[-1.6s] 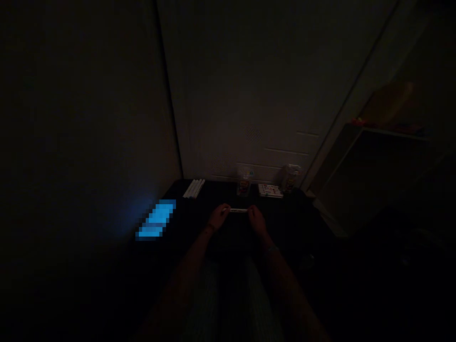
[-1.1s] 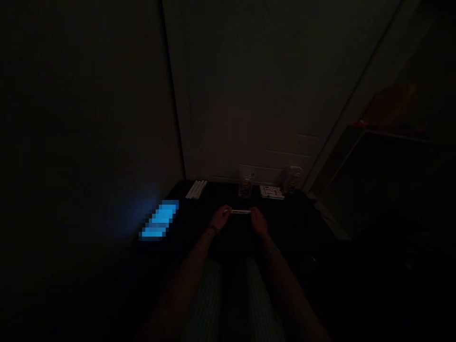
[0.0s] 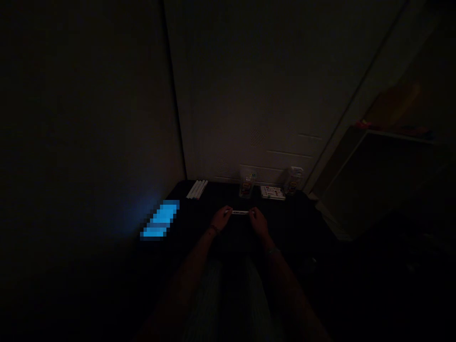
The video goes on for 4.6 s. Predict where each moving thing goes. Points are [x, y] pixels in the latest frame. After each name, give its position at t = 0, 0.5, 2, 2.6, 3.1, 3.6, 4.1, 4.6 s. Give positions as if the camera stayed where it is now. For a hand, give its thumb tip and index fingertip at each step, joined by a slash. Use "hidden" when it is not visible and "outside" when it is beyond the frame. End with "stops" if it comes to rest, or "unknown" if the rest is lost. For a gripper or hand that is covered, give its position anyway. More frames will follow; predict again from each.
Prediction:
left hand: [233, 210]/[234, 211] [232, 210]/[234, 212] [238, 221]/[240, 216] [234, 217]/[237, 212] [230, 213]/[231, 212] [233, 211]/[232, 216] [232, 211]/[232, 215] [230, 209]/[230, 213]

